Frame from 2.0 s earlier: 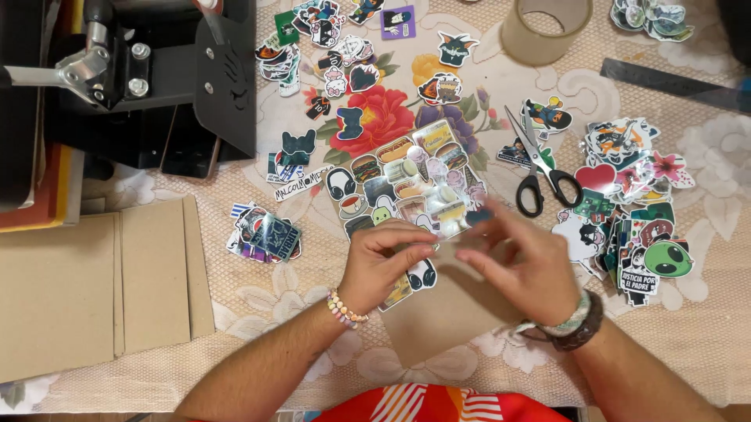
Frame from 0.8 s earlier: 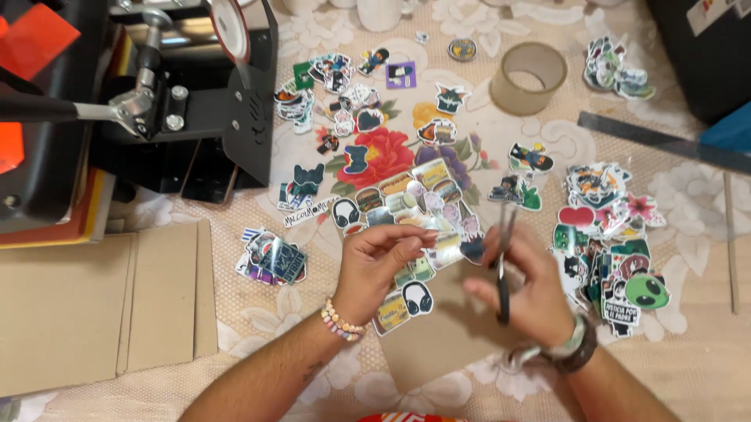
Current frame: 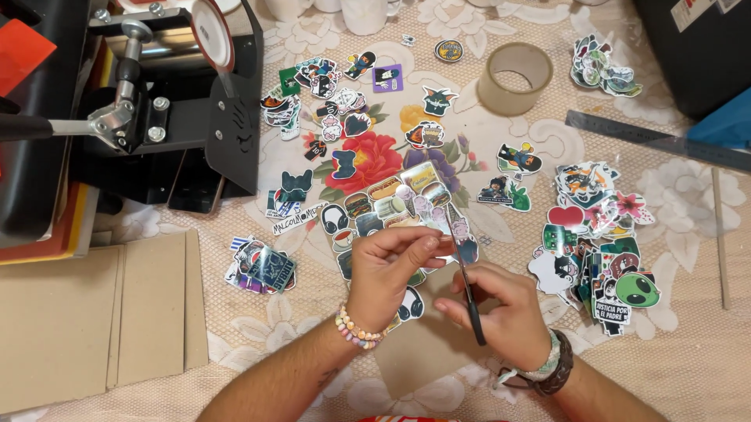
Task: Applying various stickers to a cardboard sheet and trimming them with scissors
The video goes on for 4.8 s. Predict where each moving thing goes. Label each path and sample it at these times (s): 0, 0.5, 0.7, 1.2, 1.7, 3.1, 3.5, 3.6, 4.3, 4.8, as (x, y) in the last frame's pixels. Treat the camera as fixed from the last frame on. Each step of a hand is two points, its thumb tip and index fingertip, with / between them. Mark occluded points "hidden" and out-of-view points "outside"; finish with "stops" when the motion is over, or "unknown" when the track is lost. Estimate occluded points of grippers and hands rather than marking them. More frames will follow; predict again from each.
black-handled scissors: (465, 279) (471, 278) (472, 286) (462, 258) (456, 263) (514, 202) stops
dark flaming heart sticker: (358, 124) (358, 124) (358, 124) (358, 124) (358, 124) (351, 124) (384, 125) (356, 197) (433, 377) (489, 337)
left hand: (434, 242)/(441, 235) (434, 244)/(441, 231) (435, 243)/(442, 232) (440, 248)/(429, 229) (432, 232)/(434, 202) (356, 241)/(341, 212) (358, 246)/(331, 212) (363, 252)/(352, 231) outside/(393, 409) (418, 360)/(304, 323)
right hand: (435, 303)/(456, 296) (443, 293)/(461, 298) (444, 300)/(462, 305) (474, 269)/(480, 274) (481, 268)/(470, 258) (351, 135)/(371, 115) (372, 136)/(376, 136) (397, 205)/(393, 205) (475, 361)/(454, 354) (524, 312)/(514, 319)

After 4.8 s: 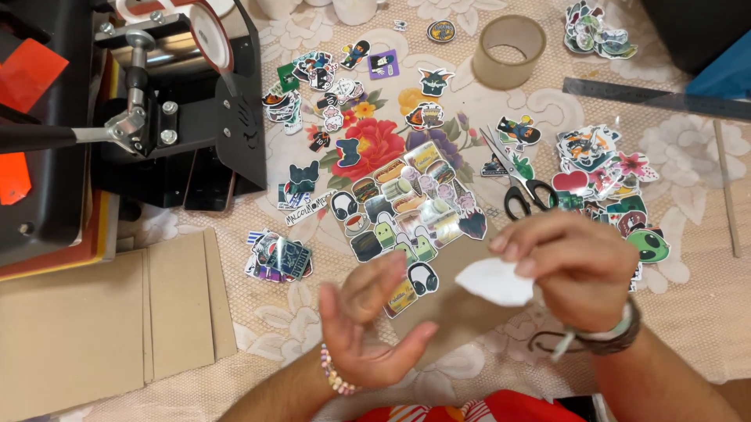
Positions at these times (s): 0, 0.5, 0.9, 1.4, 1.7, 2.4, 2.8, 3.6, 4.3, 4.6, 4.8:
black-handled scissors: (516, 178) (516, 178) (516, 178) (516, 178) (516, 178) (508, 176) (494, 223) (447, 257) (451, 256) (448, 296) (433, 291)
dark flaming heart sticker: (495, 282) (445, 262) (439, 267) stops
left hand: (433, 323)/(323, 289) (415, 281)/(407, 229) (417, 290)/(416, 244) (427, 300)/(428, 249) (429, 309)/(431, 251) (360, 244)/(365, 230) (397, 268)/(402, 254) (413, 281)/(391, 233) (410, 279)/(408, 271) (392, 269)/(391, 254) (398, 272)/(396, 257)
right hand: (529, 265)/(520, 273) (449, 251)/(442, 225) (444, 254)/(439, 233) (442, 256)/(440, 235) (440, 275)/(444, 232) (514, 208)/(513, 182) (463, 246)/(473, 222) (428, 277)/(432, 271) (426, 277)/(431, 266) (411, 324)/(430, 296) (404, 326)/(423, 301)

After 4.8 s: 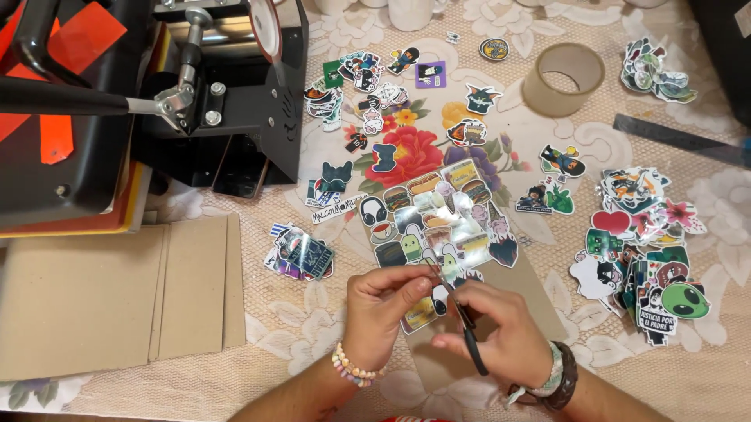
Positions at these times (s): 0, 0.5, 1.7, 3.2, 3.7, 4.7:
black-handled scissors: (460, 311) (460, 295) (548, 192) hidden hidden (559, 196)
dark flaming heart sticker: hidden hidden hidden hidden (349, 75) (472, 334)
left hand: (430, 286)/(429, 270) (432, 284)/(433, 262) (377, 239)/(376, 218) (369, 242)/(370, 221) (369, 242)/(367, 220) (447, 339)/outside
right hand: (431, 343)/(452, 320) (436, 321)/(457, 314) (561, 222)/(558, 209) (354, 89)/(346, 76) (346, 72)/(348, 69) (501, 366)/(485, 357)

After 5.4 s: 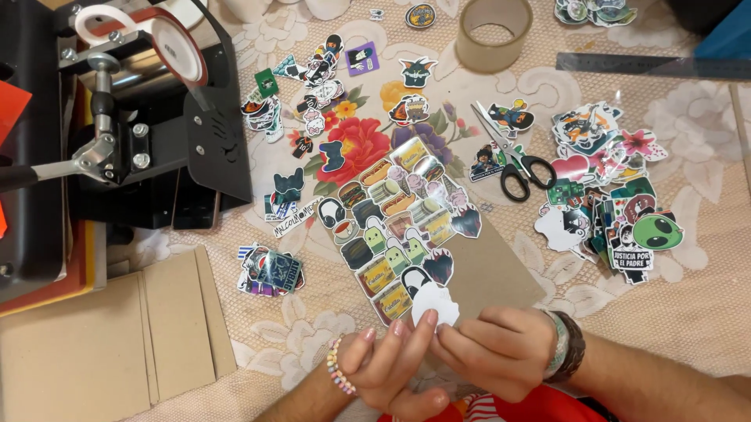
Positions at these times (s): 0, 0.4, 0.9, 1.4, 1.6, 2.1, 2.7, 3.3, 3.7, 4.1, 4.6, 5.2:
black-handled scissors: (513, 156) (513, 156) (513, 156) (513, 156) (513, 156) (513, 156) (513, 156) (513, 156) (505, 155) (472, 229) (415, 276) (416, 270)
dark flaming heart sticker: (434, 307) (436, 308) (413, 298) (402, 332) stops
left hand: (434, 371)/(439, 395) (439, 366)/(442, 372) (385, 315)/(337, 261) (382, 363)/(365, 310) (378, 371)/(369, 316) (375, 381)/(374, 325) (375, 389)/(380, 331) (353, 296)/(354, 275) (367, 252)/(364, 235) (375, 259)/(376, 238) (375, 252)/(382, 233) (374, 249)/(380, 232)
right hand: (454, 370)/(434, 338) (442, 359)/(442, 342) (427, 292)/(426, 292) (398, 321)/(384, 287) (404, 320)/(392, 286) (398, 319)/(391, 284) (398, 336)/(401, 296) (411, 261)/(413, 239) (513, 185)/(521, 170) (441, 263)/(451, 235) (404, 313)/(413, 287) (410, 289)/(429, 284)

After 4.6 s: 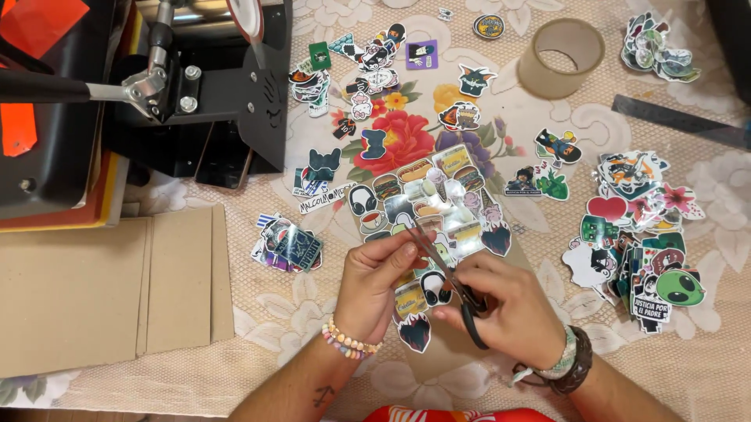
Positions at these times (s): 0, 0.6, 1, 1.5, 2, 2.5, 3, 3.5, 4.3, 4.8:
black-handled scissors: (452, 281) (452, 275) (459, 254) (444, 263) (586, 190) hidden hidden hidden (599, 188) (599, 188)
orange fiery eye sticker: (449, 117) (449, 117) (449, 117) (449, 117) (449, 117) (449, 117) (459, 121) (470, 125) (472, 266) (427, 277)
left hand: (416, 248)/(423, 231) (414, 245)/(421, 230) (411, 255)/(398, 221) (405, 237)/(398, 224) (348, 222)/(345, 203) (369, 242)/(377, 229) (368, 244)/(376, 230) (365, 244)/(373, 228) (392, 258)/(372, 213) (422, 285)/(374, 219)
right hand: (434, 316)/(446, 292) (441, 293)/(461, 292) (484, 278)/(474, 266) (466, 270)/(462, 256) (574, 220)/(603, 177) (492, 151)/(490, 138) (456, 135)/(462, 116) (460, 127)/(458, 118) (477, 266)/(480, 252) (435, 279)/(436, 271)

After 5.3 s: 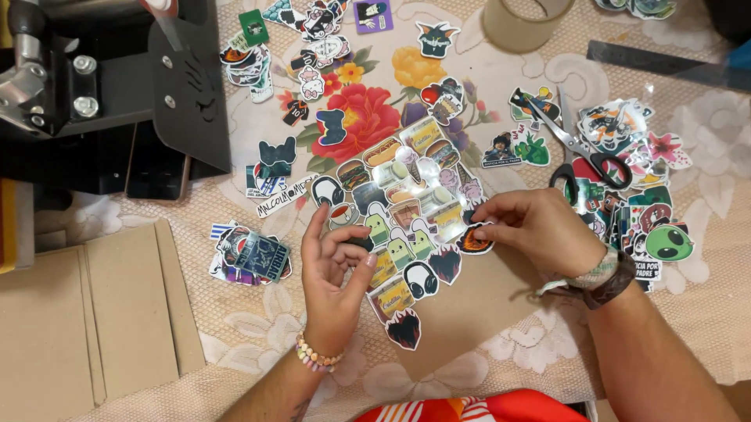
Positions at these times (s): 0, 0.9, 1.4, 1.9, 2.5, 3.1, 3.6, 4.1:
orange fiery eye sticker: (475, 240) (474, 244) (474, 243) (472, 242) (473, 304) (476, 333) (470, 317) (482, 231)
left hand: (371, 258)/(326, 208) (373, 259)/(330, 209) (373, 259)/(332, 210) (371, 258)/(328, 209) (400, 389)/(430, 316) outside (451, 325)/(460, 313) (424, 265)/(379, 202)
right hand: (475, 235)/(475, 223) (478, 239)/(495, 239) (476, 235)/(499, 240) (479, 252)/(484, 223) (516, 327)/(495, 310) (481, 356)/(473, 358) (467, 336)/(471, 349) (500, 237)/(496, 225)

